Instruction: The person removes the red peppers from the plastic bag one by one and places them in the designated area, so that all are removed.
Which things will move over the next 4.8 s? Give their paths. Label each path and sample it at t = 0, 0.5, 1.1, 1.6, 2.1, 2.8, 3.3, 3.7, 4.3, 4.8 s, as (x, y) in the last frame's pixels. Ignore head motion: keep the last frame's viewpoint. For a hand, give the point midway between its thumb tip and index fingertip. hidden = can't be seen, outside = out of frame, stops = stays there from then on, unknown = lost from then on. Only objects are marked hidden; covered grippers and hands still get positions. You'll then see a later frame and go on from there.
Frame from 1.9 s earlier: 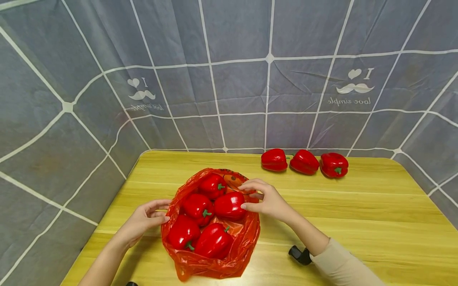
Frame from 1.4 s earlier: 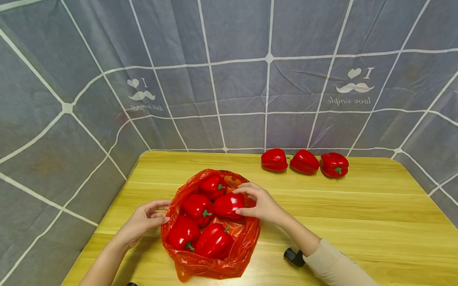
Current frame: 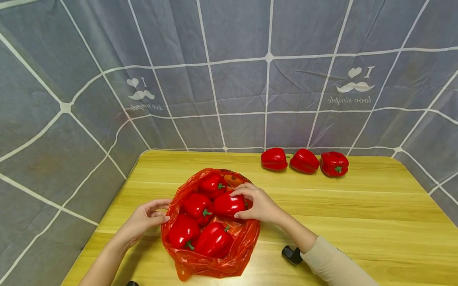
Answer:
red bell pepper: (229, 204) (227, 201) (228, 198) (240, 188) (255, 183) (275, 183) (281, 184) (280, 185) (277, 182) (278, 179)
right hand: (230, 207) (229, 204) (231, 199) (243, 191) (258, 186) (279, 184) (283, 185) (282, 186) (278, 182) (279, 179)

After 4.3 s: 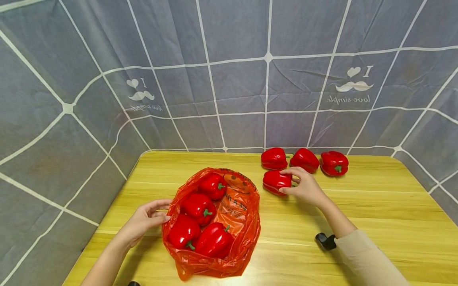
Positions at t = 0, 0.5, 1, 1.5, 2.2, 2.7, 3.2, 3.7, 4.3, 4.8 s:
right hand: (278, 182) (279, 178) (278, 177) (278, 177) (278, 173) (267, 182) (248, 199) (231, 212) (217, 229) (213, 236)

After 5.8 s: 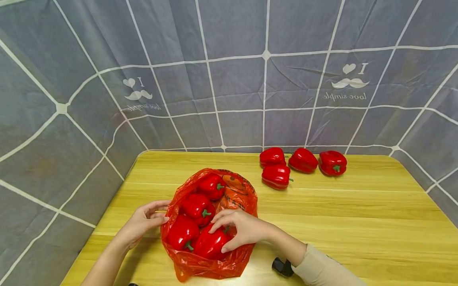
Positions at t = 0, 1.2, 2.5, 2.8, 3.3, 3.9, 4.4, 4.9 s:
red bell pepper: (212, 241) (214, 236) (227, 221) (233, 216) (246, 207) (272, 200) (291, 199) (303, 196)
right hand: (213, 243) (216, 234) (231, 220) (238, 215) (252, 206) (280, 200) (298, 197) (309, 195)

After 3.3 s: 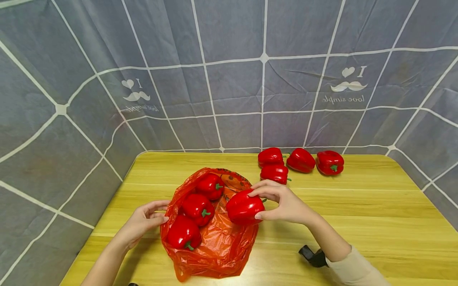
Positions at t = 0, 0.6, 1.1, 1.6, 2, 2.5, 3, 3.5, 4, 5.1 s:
red bell pepper: (245, 207) (271, 200) (289, 199) (301, 196) (306, 195) (307, 193) (306, 186) stops
right hand: (250, 206) (278, 200) (296, 197) (306, 195) (310, 192) (311, 190) (310, 183) (311, 181) (312, 180) (303, 178)

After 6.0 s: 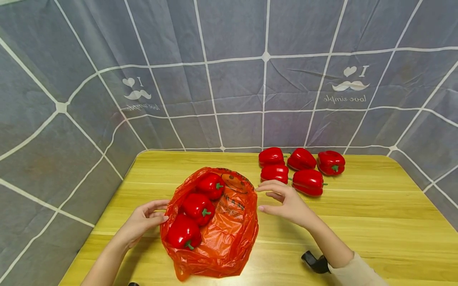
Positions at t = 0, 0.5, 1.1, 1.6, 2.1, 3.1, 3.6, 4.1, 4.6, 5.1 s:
right hand: (256, 199) (225, 213) (202, 226) (195, 227) (199, 213) (193, 211) (192, 212) (193, 213) (197, 215) (203, 210)

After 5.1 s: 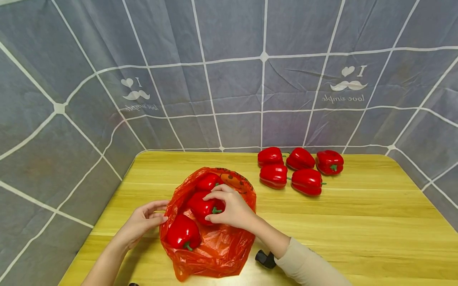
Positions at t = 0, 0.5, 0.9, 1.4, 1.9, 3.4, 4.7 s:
red bell pepper: (205, 207) (216, 201) (231, 194) (246, 188) (259, 185) (322, 179) (343, 185)
right hand: (202, 211) (214, 205) (231, 197) (247, 191) (260, 188) (326, 180) (346, 183)

